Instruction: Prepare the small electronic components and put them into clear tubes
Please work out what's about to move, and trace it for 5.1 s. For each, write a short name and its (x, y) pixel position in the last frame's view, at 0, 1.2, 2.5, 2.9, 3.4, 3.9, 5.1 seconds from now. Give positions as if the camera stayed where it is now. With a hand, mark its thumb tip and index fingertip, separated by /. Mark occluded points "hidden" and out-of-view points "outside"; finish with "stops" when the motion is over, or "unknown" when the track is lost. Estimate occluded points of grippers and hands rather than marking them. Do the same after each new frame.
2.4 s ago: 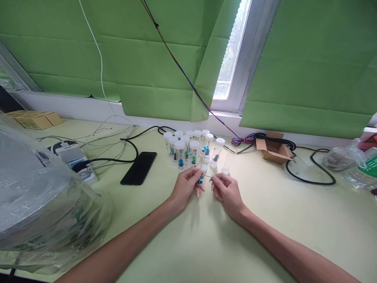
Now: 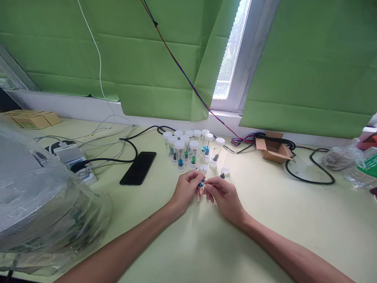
right hand: (209, 185)/(205, 186) (210, 183)/(207, 184) (210, 182)/(208, 182) (210, 182)/(210, 185) (212, 180)/(206, 181) (211, 182)/(206, 181) (219, 171)/(214, 180)

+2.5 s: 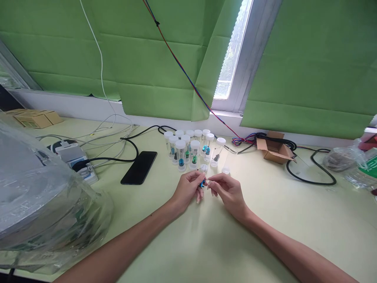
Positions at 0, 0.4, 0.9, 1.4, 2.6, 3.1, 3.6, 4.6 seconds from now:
small blue electronic component with wire leads: (203, 184) (203, 184) (202, 184) (202, 183) (205, 179) (205, 178) (205, 178) (202, 176)
right hand: (211, 182)/(209, 182) (211, 182)/(211, 184) (213, 180)/(207, 181) (212, 181)/(207, 180) (220, 171)/(215, 180) (222, 170)/(217, 180) (222, 168)/(218, 178) (218, 173)/(216, 170)

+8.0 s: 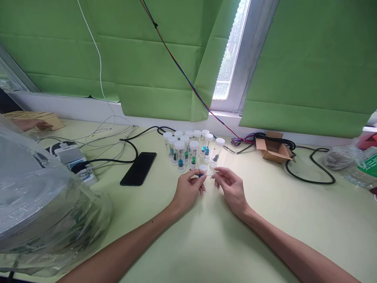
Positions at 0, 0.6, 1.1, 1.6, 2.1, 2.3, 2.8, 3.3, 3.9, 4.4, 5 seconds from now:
right hand: (215, 175)/(215, 171) (216, 174)/(216, 179) (215, 175)/(216, 182) (216, 174)/(212, 173) (217, 173)/(214, 176) (218, 172)/(215, 178) (220, 170)/(217, 178) (218, 172)/(216, 169) (216, 173)/(215, 173) (217, 173)/(218, 179) (216, 173)/(215, 175)

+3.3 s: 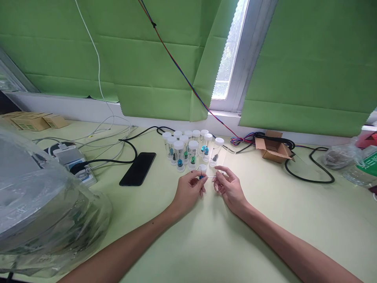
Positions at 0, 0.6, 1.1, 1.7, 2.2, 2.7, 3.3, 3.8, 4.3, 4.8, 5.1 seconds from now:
right hand: (217, 171)/(216, 169) (215, 173)/(215, 173) (216, 173)/(217, 179) (215, 173)/(214, 174) (216, 175)/(213, 174) (218, 171)/(215, 178) (217, 171)/(214, 172) (215, 173)/(213, 174) (215, 172)/(215, 179) (215, 173)/(211, 172) (216, 174)/(211, 173)

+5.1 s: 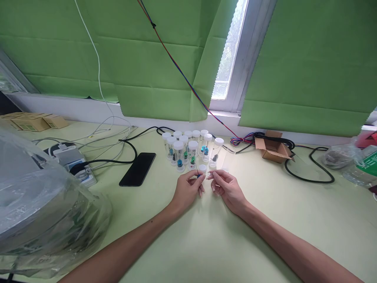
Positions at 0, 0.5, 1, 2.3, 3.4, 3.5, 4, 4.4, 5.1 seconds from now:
right hand: (215, 174)/(211, 173) (218, 170)/(214, 178) (217, 171)/(214, 173) (215, 173)/(213, 174) (217, 172)/(212, 175) (217, 172)/(212, 176) (217, 172)/(212, 178) (212, 177)/(208, 175) (212, 179)/(212, 185)

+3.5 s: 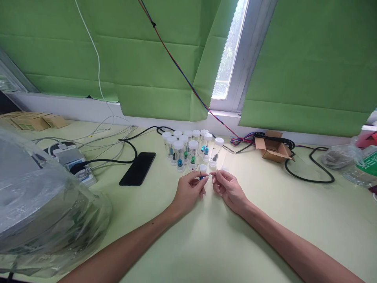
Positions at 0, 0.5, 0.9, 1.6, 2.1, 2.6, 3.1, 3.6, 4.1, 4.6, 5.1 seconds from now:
left hand: (208, 178)/(210, 175) (209, 178)/(209, 179) (207, 176)/(208, 179) (209, 178)/(208, 181) (208, 179)/(208, 181) (206, 176)/(206, 177) (207, 177)/(206, 180) (208, 177)/(208, 181) (206, 176)/(207, 180) (207, 178)/(206, 183) (206, 175)/(205, 182)
right hand: (218, 172)/(212, 175) (217, 171)/(212, 177) (212, 177)/(208, 175) (212, 179)/(212, 185) (211, 179)/(212, 185) (213, 177)/(212, 181) (213, 182)/(213, 187) (213, 184)/(212, 186) (226, 169)/(228, 175) (224, 164)/(232, 153) (223, 166)/(226, 159)

